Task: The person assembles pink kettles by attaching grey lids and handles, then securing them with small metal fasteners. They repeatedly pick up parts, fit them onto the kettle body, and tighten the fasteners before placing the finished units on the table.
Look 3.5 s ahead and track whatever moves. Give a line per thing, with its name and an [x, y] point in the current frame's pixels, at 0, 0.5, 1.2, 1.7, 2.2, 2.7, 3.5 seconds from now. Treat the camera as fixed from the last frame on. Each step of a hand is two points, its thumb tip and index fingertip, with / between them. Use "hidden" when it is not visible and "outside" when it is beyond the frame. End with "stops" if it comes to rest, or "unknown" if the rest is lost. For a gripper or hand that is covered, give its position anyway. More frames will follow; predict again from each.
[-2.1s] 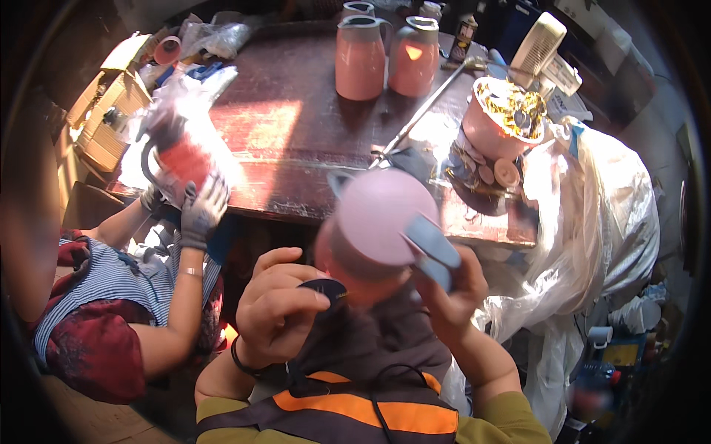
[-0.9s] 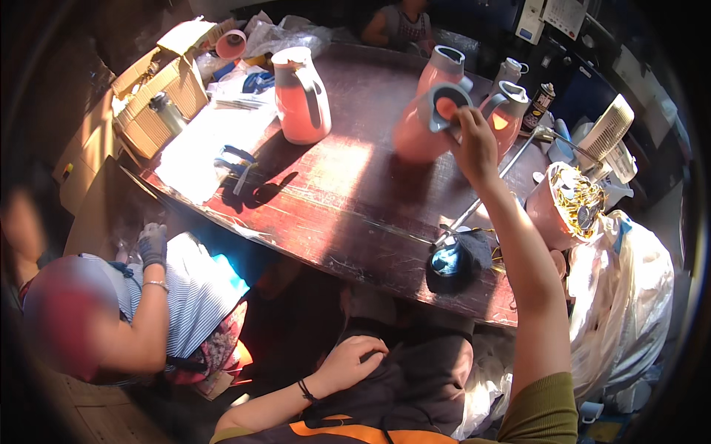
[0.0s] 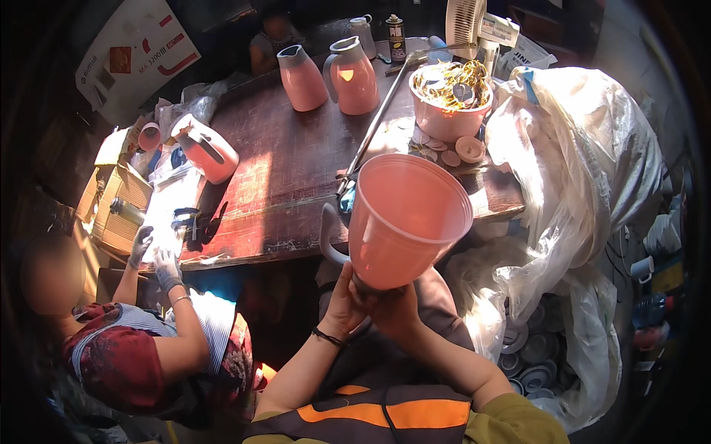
pink kettle with grey handle: [402, 228] [371, 314] [352, 318] [343, 295] [327, 290] [324, 266] [341, 258]
round grey kettle base: hidden hidden hidden [520, 346] [396, 266] [426, 252] [418, 294]
left hand: [346, 263]/[368, 256] [325, 290]/[324, 275] [313, 294]/[320, 291] [296, 281]/[314, 280] [303, 301]/[321, 295] [293, 296]/[286, 274] [277, 285]/[282, 270]
right hand: [394, 271]/[374, 261] [521, 350]/[523, 351] [472, 364]/[481, 363] [529, 346]/[536, 351] [410, 309]/[409, 285] [439, 264]/[418, 259] [406, 281]/[405, 260]

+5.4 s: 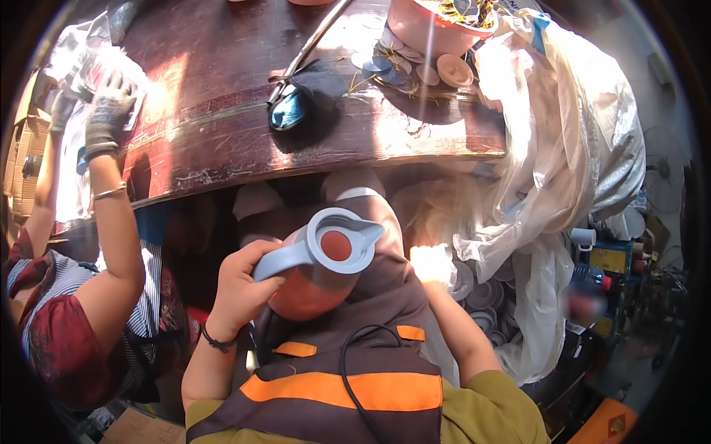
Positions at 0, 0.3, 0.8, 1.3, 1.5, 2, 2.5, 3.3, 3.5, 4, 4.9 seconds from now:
pink kettle with grey handle: [320, 266] [321, 267] [265, 314] [216, 335] [186, 313] [186, 268] [240, 271] [266, 272] [261, 271] [207, 276] [358, 278]
pink lid with grey lever: hidden hidden [370, 220] [331, 237] [323, 240] [309, 246] [325, 242] [298, 251] [284, 256] [246, 268] [396, 204]
left hand: [282, 279]/[283, 255] [274, 284]/[278, 261] [240, 357]/[224, 344] [193, 358]/[188, 347] [159, 335]/[155, 329] [185, 301]/[182, 300] [263, 287]/[256, 289] [289, 291]/[281, 288] [280, 285]/[272, 284] [230, 271]/[223, 276] [360, 281]/[339, 278]
right hand: [410, 259]/[419, 254] [442, 226]/[447, 218] [349, 220]/[343, 203] [297, 314]/[294, 301] [260, 246]/[272, 243] [302, 267]/[304, 262] [329, 246]/[327, 239] [329, 249]/[329, 245] [316, 244]/[318, 240] [215, 258]/[231, 256] [404, 233]/[369, 153]

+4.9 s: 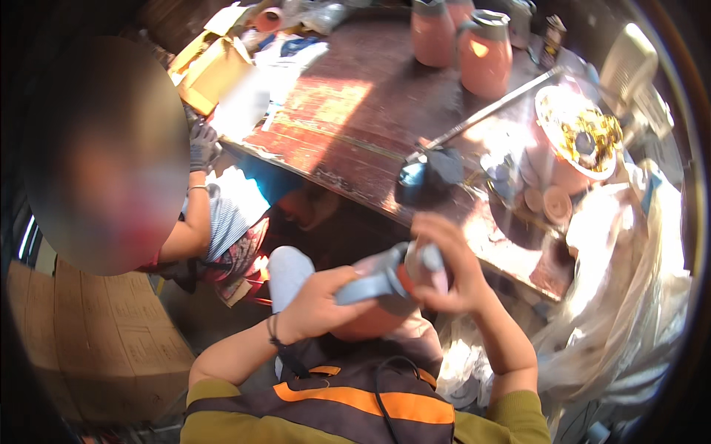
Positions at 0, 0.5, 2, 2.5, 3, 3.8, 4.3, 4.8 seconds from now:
pink kettle with grey handle: [375, 300] [378, 294] [294, 290] [281, 295] [281, 289] [366, 257] [364, 261] [362, 261]
pink lid with grey lever: [425, 270] [439, 281] [329, 337] [323, 312] [308, 259] [376, 199] [384, 212] [386, 211]
round tag on gold string: hidden hidden hidden hidden hidden hidden [449, 256] [403, 267]
left hand: [375, 301]/[366, 291] [404, 289]/[409, 280] [307, 314]/[309, 294] [309, 296]/[303, 273] [276, 279]/[288, 279] [343, 243]/[356, 246] [349, 248]/[374, 254] [357, 246]/[367, 247]
right hand: [420, 292]/[428, 228] [429, 305]/[437, 265] [318, 353]/[353, 319] [311, 330]/[347, 287] [371, 288]/[388, 263] [530, 166]/[531, 164] [445, 253]/[443, 244] [395, 269]/[395, 259]

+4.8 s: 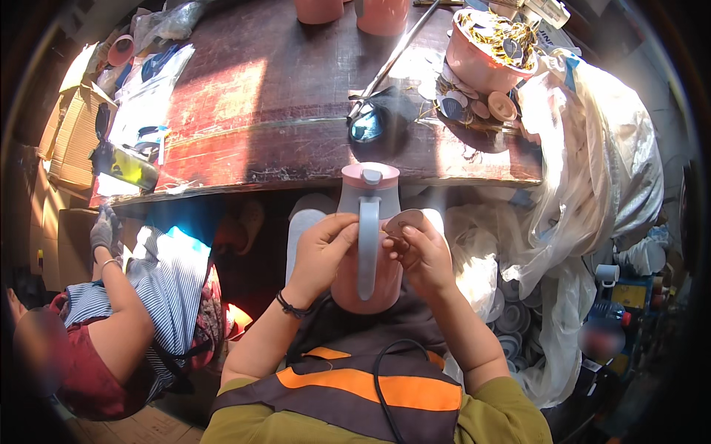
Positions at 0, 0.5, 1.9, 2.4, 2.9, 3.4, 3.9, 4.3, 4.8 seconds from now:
pink kettle with grey handle: [368, 242] [367, 241] [367, 241] [348, 243] [190, 68] stops
pink kettle with grey handle: [319, 9] [319, 9] [319, 9] [319, 9] [319, 9] [280, 19] [391, 311] [354, 275] [346, 264]
pink lid with grey lever: [370, 173] [370, 171] [370, 171] [321, 190] [165, 36] stops
round tag on gold string: [404, 223] [410, 222] [368, 228] [248, 233] [193, 39] [193, 39] [193, 39] hidden hidden
left hand: [355, 229]/[363, 224] [339, 228]/[359, 223] [366, 228]/[366, 212] [226, 222]/[227, 214] [238, 220]/[234, 210] [288, 242]/[291, 235] [392, 264]/[387, 235] [319, 229]/[309, 219] [314, 188]/[315, 188]
right hand: [408, 227]/[399, 219] [417, 225]/[410, 213] [379, 247]/[373, 231] [394, 290]/[373, 258] [246, 117]/[239, 102] [286, 26]/[286, 16] [424, 222]/[414, 226] [462, 336]/[459, 338] [479, 314]/[479, 304]

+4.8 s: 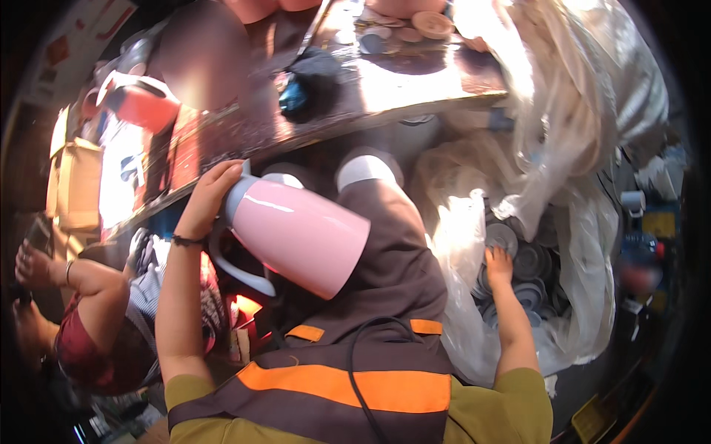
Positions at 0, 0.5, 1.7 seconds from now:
pink kettle with grey handle: [294, 233] [311, 219] [333, 201]
round grey kettle base: [499, 240] [503, 234] [502, 257]
left hand: [235, 170]/[245, 170] [227, 190]/[243, 196] [247, 196]/[265, 194]
right hand: [491, 260]/[488, 248] [492, 248]/[494, 236] [512, 268]/[511, 266]

